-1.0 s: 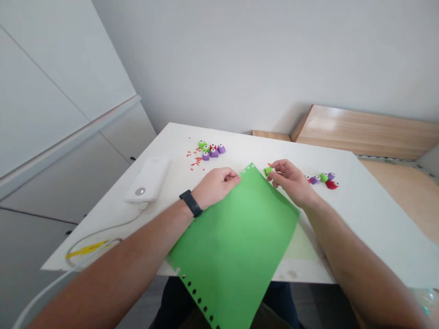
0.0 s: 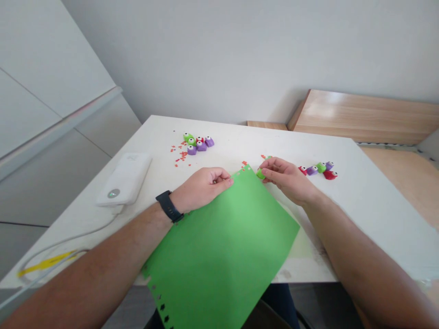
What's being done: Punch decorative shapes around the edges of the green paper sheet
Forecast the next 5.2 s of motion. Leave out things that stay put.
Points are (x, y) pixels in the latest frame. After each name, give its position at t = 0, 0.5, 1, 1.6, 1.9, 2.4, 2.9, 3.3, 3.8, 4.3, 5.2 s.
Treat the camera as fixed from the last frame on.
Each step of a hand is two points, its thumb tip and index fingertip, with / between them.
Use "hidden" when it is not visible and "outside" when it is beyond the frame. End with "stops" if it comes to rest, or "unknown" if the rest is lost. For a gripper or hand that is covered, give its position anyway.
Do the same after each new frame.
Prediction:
right hand: (263, 171)/(262, 170) (260, 175)/(261, 164) (260, 177)/(262, 172) (259, 178)/(263, 172) (258, 180)/(263, 176) (258, 179)/(263, 180) (258, 178)/(262, 181) (260, 177)/(260, 178) (258, 181)/(254, 180) (257, 182)/(252, 179) (253, 184)/(253, 181)

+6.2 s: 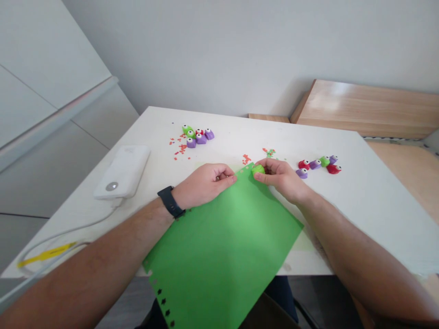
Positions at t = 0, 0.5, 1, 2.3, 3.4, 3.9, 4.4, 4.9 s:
green craft punch with googly eye: (258, 170) (267, 161) (276, 153) (317, 172) hidden (314, 171) stops
purple craft punch with googly eye: (201, 139) (201, 139) (201, 139) (201, 139) (201, 139) (201, 139) (204, 143) (243, 145)
right hand: (252, 176)/(253, 172) (265, 164)/(264, 164) (272, 156)/(271, 152) (319, 177)/(316, 169) (264, 152)/(263, 147) (202, 144)/(202, 137) (206, 147)/(206, 144) (240, 150)/(236, 139)

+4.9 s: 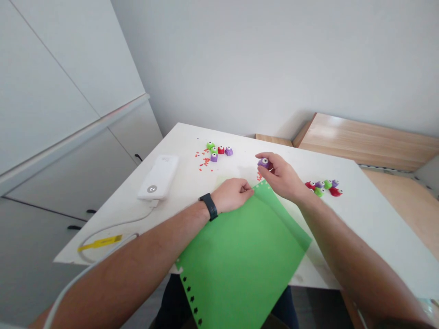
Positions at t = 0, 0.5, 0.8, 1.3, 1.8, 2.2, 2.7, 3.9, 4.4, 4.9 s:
green paper sheet: (242, 253) (241, 246) stops
purple craft punch with googly eye: (263, 164) (288, 181) (283, 178) (280, 181) (281, 181) (280, 182) (282, 181) (279, 183) stops
right hand: (260, 167)/(257, 158) (290, 174)/(282, 176) (284, 179)/(282, 174) (282, 184)/(279, 177) (283, 184)/(279, 176) (282, 185)/(281, 176) (286, 180)/(282, 175) (280, 186)/(276, 179) stops

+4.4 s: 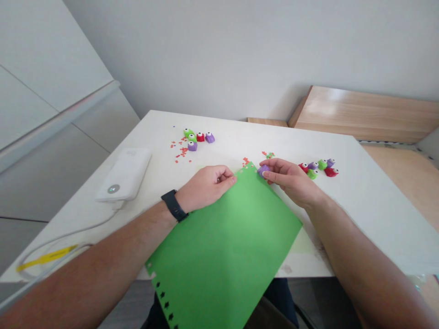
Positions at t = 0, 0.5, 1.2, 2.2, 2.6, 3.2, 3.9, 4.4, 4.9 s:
right hand: (264, 174)/(261, 165) (263, 175)/(259, 167) (262, 175)/(258, 168) (260, 179)/(255, 170) (259, 181)/(256, 173) (259, 180)/(257, 175) (258, 182)/(257, 177) (257, 182)/(257, 177) (258, 182)/(256, 173)

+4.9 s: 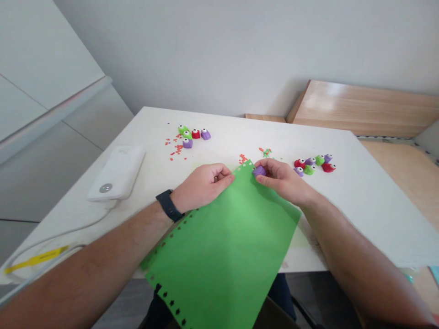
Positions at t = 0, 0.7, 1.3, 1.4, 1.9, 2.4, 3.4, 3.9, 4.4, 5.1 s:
purple craft punch with googly eye: (259, 171) (273, 155) (274, 154) (274, 155) (274, 154) (275, 151) (269, 157) (265, 162) (271, 154) (272, 158)
right hand: (255, 178)/(253, 170) (268, 157)/(268, 153) (271, 153)/(270, 153) (271, 153)/(270, 153) (269, 157)/(270, 147) (273, 159)/(273, 144) (270, 164)/(267, 151) (269, 166)/(262, 156) (272, 160)/(271, 148) (276, 154)/(267, 155)

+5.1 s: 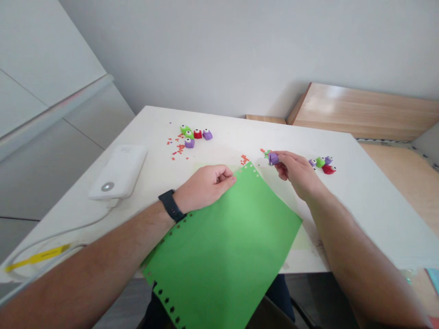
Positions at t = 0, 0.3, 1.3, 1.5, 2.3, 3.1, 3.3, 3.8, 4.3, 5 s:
purple craft punch with googly eye: (274, 159) (274, 158) (270, 163) (268, 169) (267, 165) (270, 158) (269, 158) (268, 160) (265, 163) (264, 166)
left hand: (239, 179)/(233, 186) (239, 180)/(232, 186) (240, 179)/(233, 186) (239, 180)/(232, 187) (239, 181)/(232, 187) (238, 180)/(232, 187) (239, 180)/(233, 187) (237, 181)/(231, 186) (235, 181)/(233, 176) (239, 180)/(241, 177)
right hand: (277, 156)/(269, 156) (278, 156)/(271, 158) (275, 156)/(274, 163) (272, 163)/(271, 165) (267, 168)/(266, 163) (274, 155)/(275, 156) (274, 156)/(274, 159) (274, 157)/(279, 165) (272, 158)/(275, 167) (267, 164)/(267, 161)

